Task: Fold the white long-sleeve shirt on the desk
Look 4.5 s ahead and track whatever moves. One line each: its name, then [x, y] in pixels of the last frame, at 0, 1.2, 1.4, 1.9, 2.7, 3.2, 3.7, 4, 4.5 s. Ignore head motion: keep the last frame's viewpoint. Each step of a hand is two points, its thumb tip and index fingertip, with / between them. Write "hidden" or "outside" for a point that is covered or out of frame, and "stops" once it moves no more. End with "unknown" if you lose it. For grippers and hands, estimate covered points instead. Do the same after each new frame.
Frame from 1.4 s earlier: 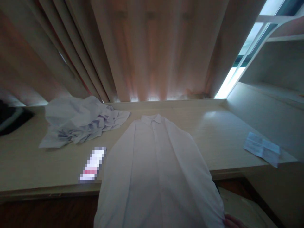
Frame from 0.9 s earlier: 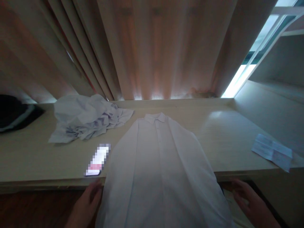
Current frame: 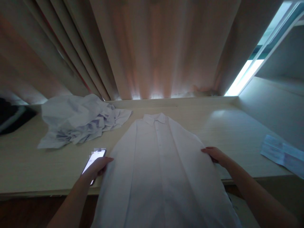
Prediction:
white long-sleeve collared shirt: [161, 172] [160, 174] [160, 174] [161, 174] [161, 174] [161, 174] [160, 173] [161, 171] [159, 163]

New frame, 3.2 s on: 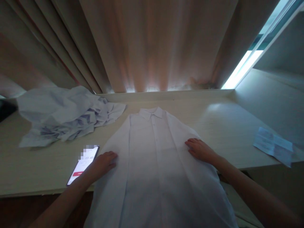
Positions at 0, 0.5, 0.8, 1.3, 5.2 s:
white long-sleeve collared shirt: [157, 168] [156, 168] [157, 165] [156, 157] [157, 148]
left hand: [113, 163]/[117, 158] [115, 160]/[116, 162] [115, 153]/[116, 153] [113, 148]/[114, 146] unknown
right hand: [190, 150]/[185, 145] [188, 146]/[186, 146] [188, 142]/[187, 142] [188, 137]/[186, 134] unknown

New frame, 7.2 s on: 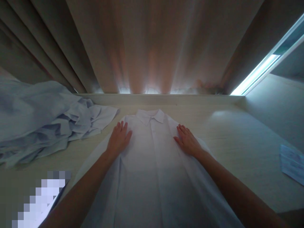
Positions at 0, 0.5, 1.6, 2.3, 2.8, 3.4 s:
white long-sleeve collared shirt: [156, 171] [156, 171] [156, 171] [156, 171] [155, 177] [155, 180]
left hand: [132, 134]/[129, 124] [133, 136]/[130, 127] [119, 174]/[123, 164] [98, 180]/[104, 168] [97, 173]/[101, 170] [86, 178]/[91, 177]
right hand: [174, 138]/[177, 128] [173, 138]/[174, 128] [173, 167]/[169, 155] [199, 163]/[194, 152] [199, 158]/[196, 155] [205, 158]/[200, 156]

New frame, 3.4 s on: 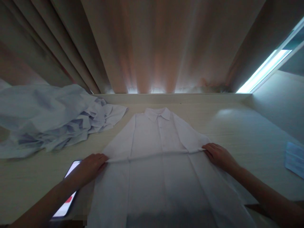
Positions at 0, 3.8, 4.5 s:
left hand: [104, 162]/[108, 162] outside [135, 141]/[132, 131]
right hand: [206, 150]/[202, 149] [133, 177]/[132, 161] outside/[125, 201]

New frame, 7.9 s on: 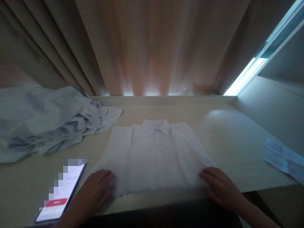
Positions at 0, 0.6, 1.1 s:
left hand: [111, 187]/[114, 175] [122, 171]/[120, 156] [124, 168]/[120, 154]
right hand: [204, 183]/[198, 174] [187, 163]/[188, 150] [185, 159]/[187, 145]

